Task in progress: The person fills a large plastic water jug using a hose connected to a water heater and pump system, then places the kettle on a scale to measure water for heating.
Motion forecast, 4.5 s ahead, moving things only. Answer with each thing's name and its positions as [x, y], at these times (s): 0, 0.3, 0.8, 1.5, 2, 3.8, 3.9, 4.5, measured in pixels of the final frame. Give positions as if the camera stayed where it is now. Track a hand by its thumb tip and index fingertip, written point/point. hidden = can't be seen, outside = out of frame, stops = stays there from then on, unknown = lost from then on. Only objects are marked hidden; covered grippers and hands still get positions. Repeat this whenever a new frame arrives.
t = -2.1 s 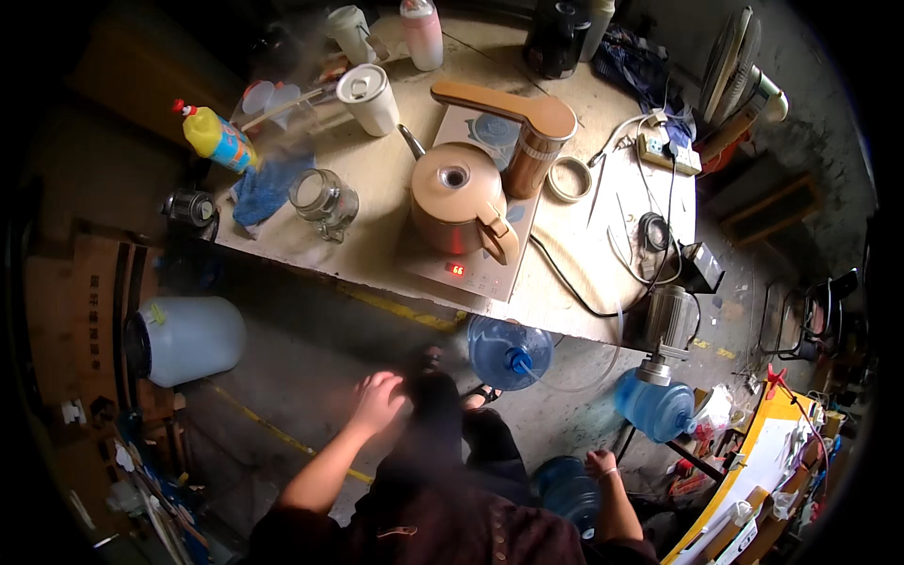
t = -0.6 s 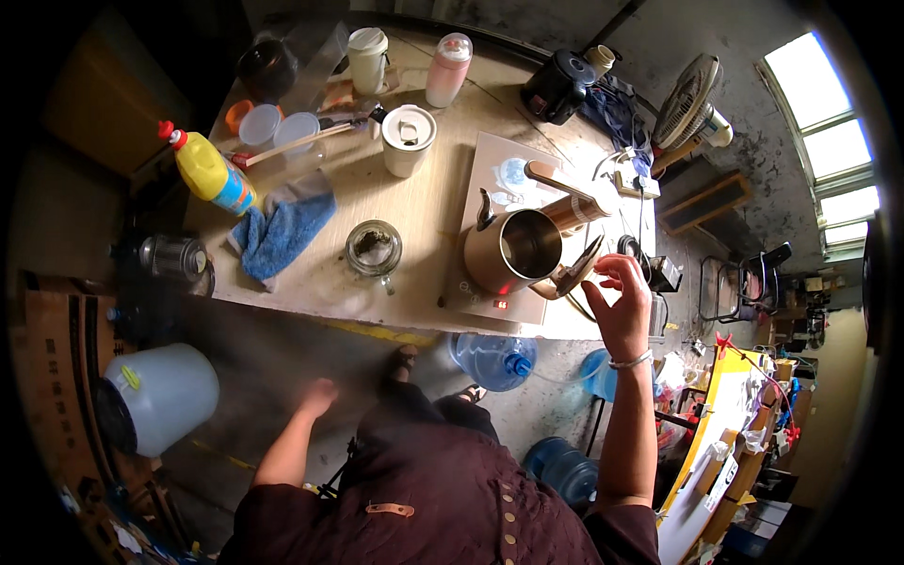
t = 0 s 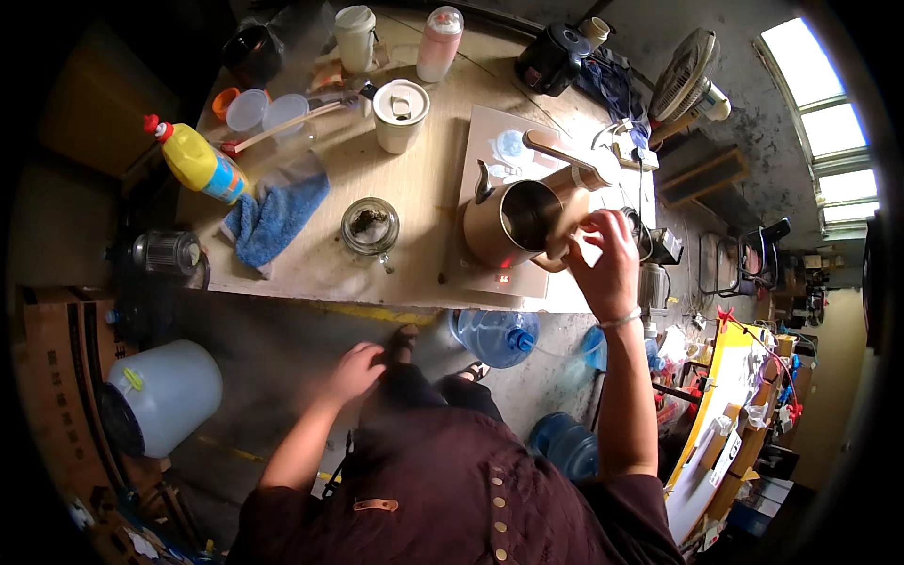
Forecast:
bronze hinged kettle lid: [568, 226] [599, 254] stops
blue and grey cloth: [275, 219] [275, 219] [275, 219] [275, 219] [275, 219] [275, 219] [275, 219] [262, 234]
left hand: [382, 369]/[381, 352] [495, 350]/[496, 340] [513, 326]/[519, 308] [522, 320]/[523, 304] [506, 326]/[515, 302] [411, 344]/[415, 322] [386, 327]/[386, 304] [251, 251]/[254, 244]
right hand: [577, 243]/[585, 224] [593, 292]/[618, 263] [564, 407]/[581, 387] [512, 472]/[521, 466] [511, 464]/[518, 458] [505, 470]/[509, 466] [504, 472]/[508, 468] [518, 442]/[521, 436]

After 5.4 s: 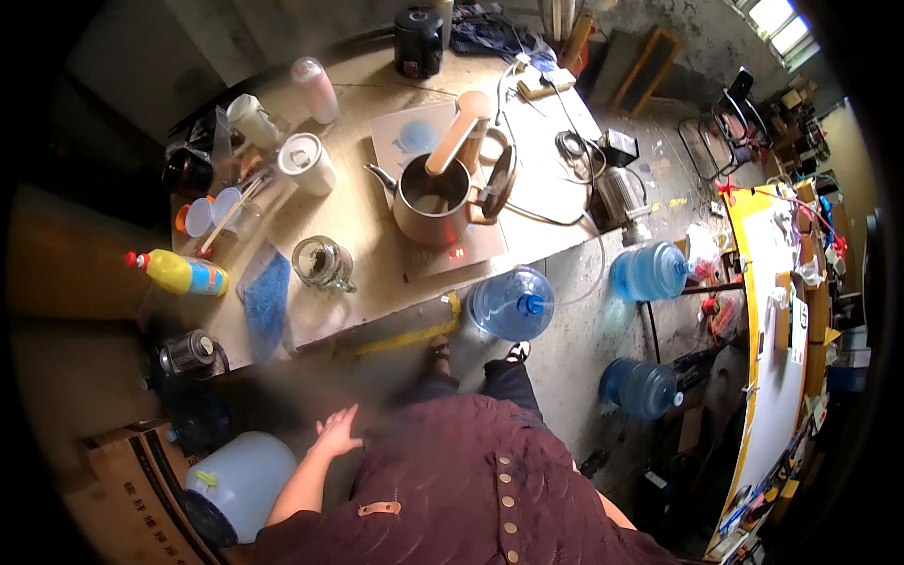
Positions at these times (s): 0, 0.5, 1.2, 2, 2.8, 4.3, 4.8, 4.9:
left hand: [364, 440]/[352, 405] [362, 396]/[354, 376] [341, 457]/[336, 444] [337, 398]/[334, 385] [291, 451]/[288, 445] [332, 426]/[331, 390] [348, 396]/[361, 380] [351, 378]/[360, 375]
right hand: [539, 455]/[552, 433] [514, 496]/[526, 478] [467, 543]/[476, 533] [498, 495]/[509, 487] [563, 309]/[572, 317] [494, 463]/[512, 446] [461, 466]/[472, 458] [461, 467]/[471, 457]

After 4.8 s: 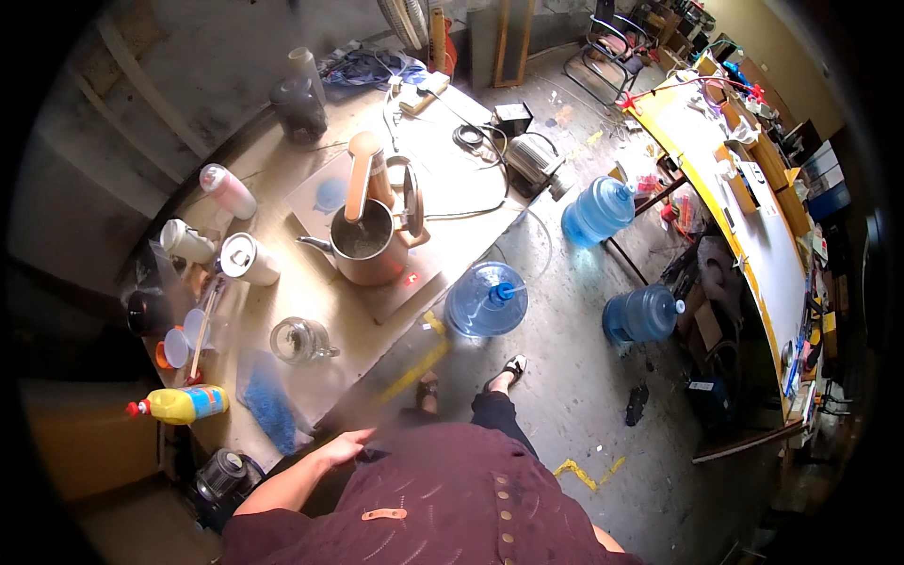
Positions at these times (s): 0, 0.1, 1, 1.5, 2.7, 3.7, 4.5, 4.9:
left hand: [378, 450]/[383, 431] [373, 433]/[380, 428] [481, 418]/[489, 404] [531, 473]/[539, 455] [513, 441]/[521, 435] [470, 410]/[497, 394] [372, 467]/[389, 439] [377, 460]/[398, 436]
right hand: [511, 465]/[518, 454] [511, 465]/[516, 453] [528, 458]/[526, 455] [517, 469]/[516, 463] [500, 483]/[502, 471] [520, 513]/[529, 502] [521, 454]/[528, 439] [518, 454]/[526, 436]

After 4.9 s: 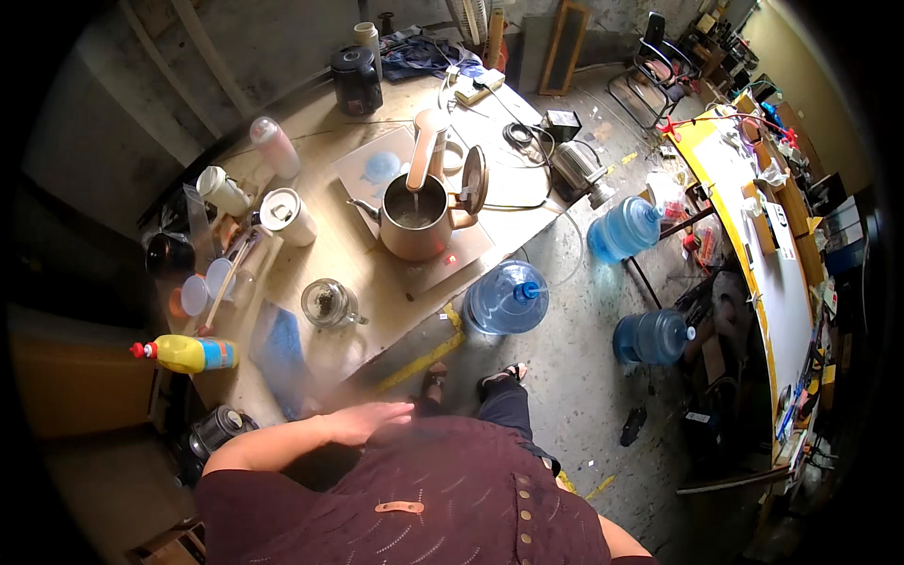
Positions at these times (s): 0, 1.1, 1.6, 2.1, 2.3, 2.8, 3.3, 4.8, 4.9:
blue and grey cloth: [281, 359] [281, 359] [280, 354] [419, 361] [439, 358] [493, 343] [515, 293] [547, 369] [545, 372]
left hand: [385, 436]/[411, 414] [377, 448]/[388, 429] [296, 386]/[288, 364] [390, 397]/[410, 375] [412, 398]/[428, 371] [414, 393]/[419, 367] [401, 394]/[406, 372] [480, 298]/[478, 287] [480, 298]/[478, 287]
right hand: [523, 450]/[532, 434] [491, 302]/[495, 264] [480, 364]/[469, 335] [464, 363]/[453, 339] [504, 343]/[502, 338] [532, 387]/[524, 380] [580, 440]/[529, 456] [590, 388]/[586, 391] [588, 391]/[584, 393]

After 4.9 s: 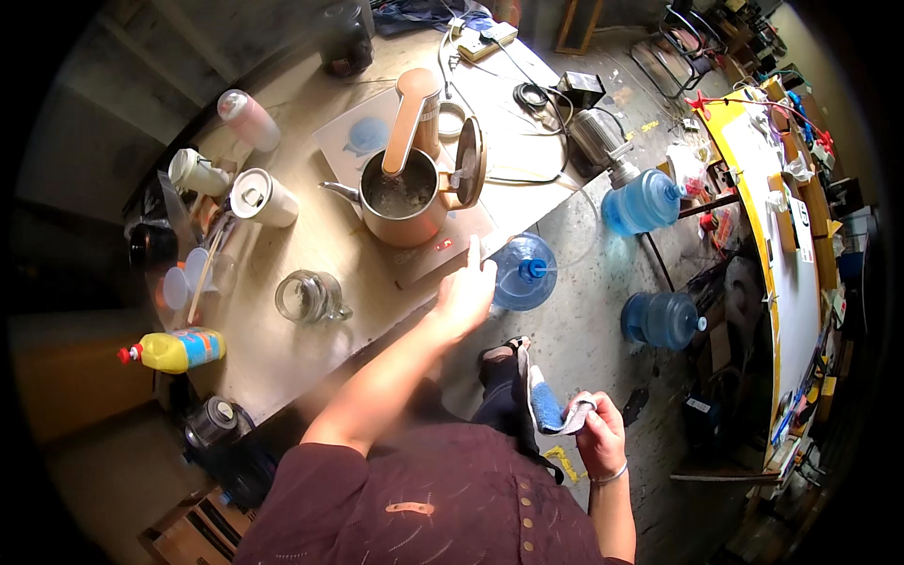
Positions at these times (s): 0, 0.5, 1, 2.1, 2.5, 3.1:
blue and grey cloth: [542, 403] [532, 399] [533, 401] [478, 265] [473, 270] [452, 272]
left hand: [479, 288]/[478, 275] [452, 305]/[449, 293] [477, 279]/[475, 267] [425, 373]/[418, 356] [414, 381]/[405, 364] [406, 392]/[399, 375]
right hand: [589, 413]/[585, 413] [579, 409]/[577, 407] [576, 412]/[573, 409] [485, 256]/[476, 236] [480, 251]/[470, 233] [458, 257]/[448, 231]

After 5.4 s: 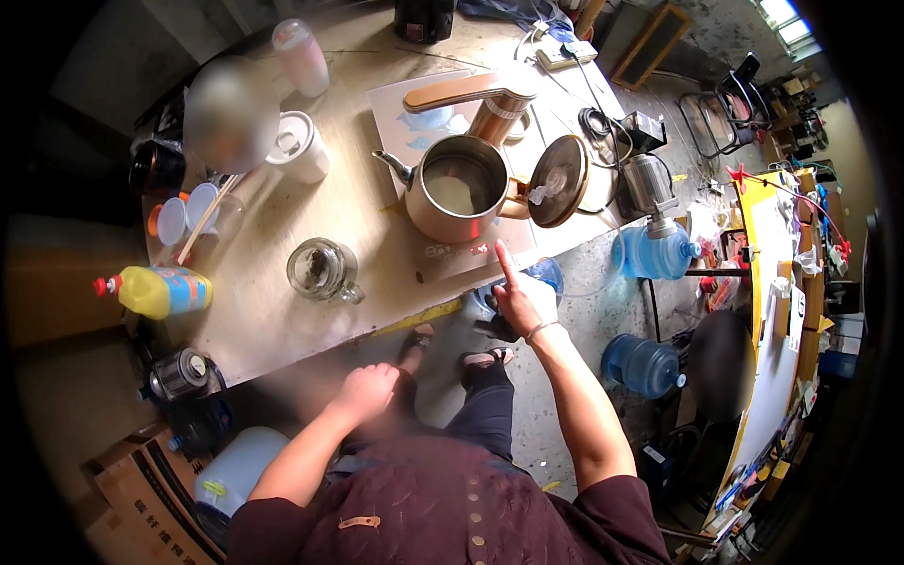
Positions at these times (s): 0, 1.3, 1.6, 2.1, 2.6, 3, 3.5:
blue and grey cloth: [499, 318] [236, 317] [252, 316] stops
left hand: [390, 394]/[388, 381] [234, 333]/[200, 295] [265, 347]/[232, 307] [331, 393]/[329, 376] [363, 375]/[364, 360] [542, 353]/[526, 336] [661, 335]/[649, 327]
right hand: [502, 291]/[503, 243] [523, 319]/[527, 300] [609, 229]/[611, 200] [516, 305]/[519, 287] [517, 529]/[512, 528] [579, 490]/[577, 489] [679, 401]/[677, 399]

